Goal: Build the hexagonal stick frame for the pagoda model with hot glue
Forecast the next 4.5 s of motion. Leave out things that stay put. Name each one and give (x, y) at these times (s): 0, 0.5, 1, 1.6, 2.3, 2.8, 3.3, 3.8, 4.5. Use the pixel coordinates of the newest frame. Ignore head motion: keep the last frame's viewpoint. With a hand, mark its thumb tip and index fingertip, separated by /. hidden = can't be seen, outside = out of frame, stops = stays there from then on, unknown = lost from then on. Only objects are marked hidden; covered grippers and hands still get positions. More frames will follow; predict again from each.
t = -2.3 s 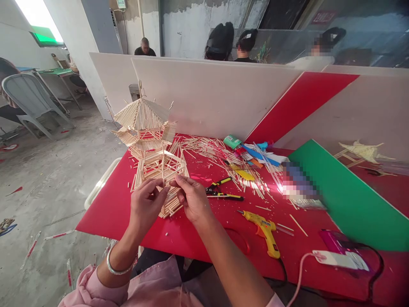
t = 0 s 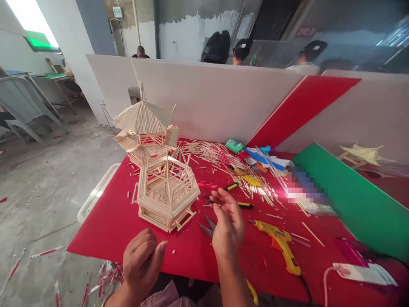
left hand: (162, 242)/(161, 262) (164, 242)/(173, 243) (192, 263)/(202, 264) (167, 231)/(168, 231) (155, 227)/(157, 226) (171, 234)/(172, 236) (209, 245)/(205, 266) (215, 238)/(214, 253) (181, 259)/(190, 282)
right hand: (218, 199)/(220, 189) (211, 220)/(212, 205) (211, 271)/(207, 259) (200, 205)/(197, 198) (186, 191)/(184, 189) (201, 221)/(196, 220) (208, 258)/(201, 252) (216, 242)/(206, 228) (204, 249)/(199, 240)

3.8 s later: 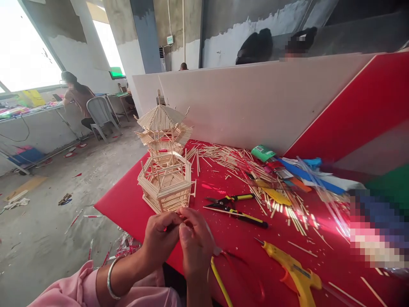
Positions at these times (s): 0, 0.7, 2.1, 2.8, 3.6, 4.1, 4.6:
wooden chopstick: hidden hidden hidden hidden hidden (243, 210) (233, 224)
clear and red chopstick wrapper: hidden hidden hidden (198, 221) (230, 216) (252, 213) (226, 227)
left hand: (185, 221)/(182, 235) (148, 223)/(149, 242) (169, 236)/(175, 236) (194, 227)/(203, 227) (216, 203)/(212, 187) (209, 196)/(228, 210) (200, 231)/(201, 243)
right hand: (183, 223)/(180, 211) (167, 221)/(162, 210) (235, 211)/(233, 214) (203, 230)/(203, 232) (246, 171)/(253, 169) (284, 211)/(290, 218) (231, 217)/(227, 215)

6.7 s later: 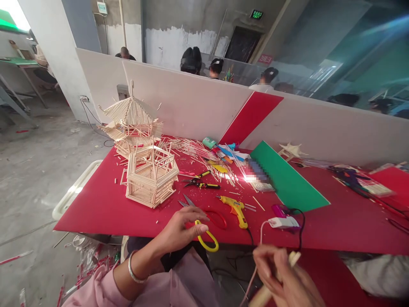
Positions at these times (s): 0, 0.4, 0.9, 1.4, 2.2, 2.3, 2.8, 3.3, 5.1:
black and yellow cutting pliers: (201, 182) (201, 182) (201, 182) (201, 182) (201, 182) (199, 181) (202, 180) (228, 175) (182, 214)
wooden chopstick: (275, 281) (197, 197) (197, 194) (181, 201) (156, 185) (157, 186) (151, 178) (143, 168) (159, 178)
wooden chopstick: hidden (190, 198) (179, 198) (170, 213) stops
left hand: (209, 228)/(211, 225) (178, 211)/(174, 217) (172, 212)/(168, 222) (171, 215)/(174, 220) (132, 205)/(140, 199) (135, 204)/(141, 199) (127, 194)/(133, 192) (123, 169)/(123, 170) (143, 187)/(145, 189)
right hand: (270, 250)/(253, 261) (192, 191)/(191, 186) (198, 177)/(196, 179) (193, 190)/(193, 185) (212, 186)/(207, 181) (210, 187)/(203, 176) (216, 180)/(205, 170) (230, 184)/(232, 175) (173, 226)/(175, 209)

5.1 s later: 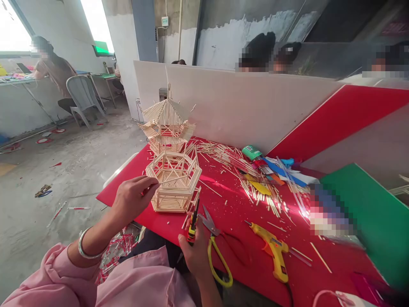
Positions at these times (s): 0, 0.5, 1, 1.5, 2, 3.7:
wooden chopstick: (174, 180) (173, 179) (159, 194) (141, 212) (165, 186) (174, 176)
left hand: (157, 184)/(158, 187) (156, 180)/(159, 183) (151, 190)/(155, 190) (144, 203)/(146, 199) (150, 188)/(156, 188) (159, 180)/(162, 180)

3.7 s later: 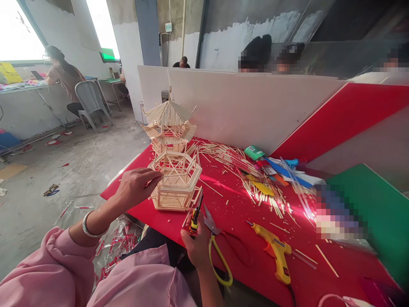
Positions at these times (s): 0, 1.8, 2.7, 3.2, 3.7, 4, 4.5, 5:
black and yellow cutting pliers: (195, 219) (195, 221) (202, 246) (208, 243) (208, 242) (210, 246) (212, 250) (235, 263)
wooden chopstick: (174, 174) (174, 174) (199, 206) (212, 221) (212, 220) (211, 221) (206, 218) (219, 210)
left hand: (159, 178)/(162, 178) (161, 176)/(163, 177) (193, 210)/(194, 213) (201, 221)/(203, 227) (199, 219)/(205, 223) (197, 221)/(198, 233) (196, 219)/(195, 230) (219, 209)/(222, 214)
right hand: (185, 228)/(189, 212) (185, 229)/(188, 215) (195, 266)/(202, 231) (202, 265)/(204, 230) (202, 264)/(202, 230) (206, 267)/(203, 235) (205, 271)/(203, 241) outside/(211, 267)

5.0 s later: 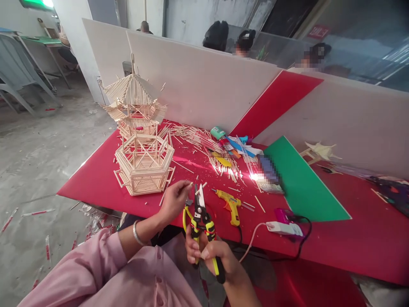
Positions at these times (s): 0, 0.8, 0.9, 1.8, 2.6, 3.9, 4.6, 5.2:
black and yellow cutting pliers: (204, 223) (200, 208) (195, 190) (188, 190) stops
wooden chopstick: (190, 185) (175, 196) (183, 202) (148, 171) (146, 161) (148, 158) (150, 153) hidden
left hand: (190, 184)/(192, 188) (180, 199)/(176, 206) (182, 206)/(181, 212) (140, 173)/(144, 172) (142, 162)/(141, 158) (143, 158)/(140, 161) (146, 152)/(143, 153) (146, 175)/(146, 178)
right hand: (205, 258)/(185, 232) (195, 217)/(203, 201) (192, 198)/(206, 188) (152, 172)/(146, 167) (153, 158)/(154, 164) (152, 156)/(150, 164) (160, 170)/(159, 163) (153, 179)/(147, 172)

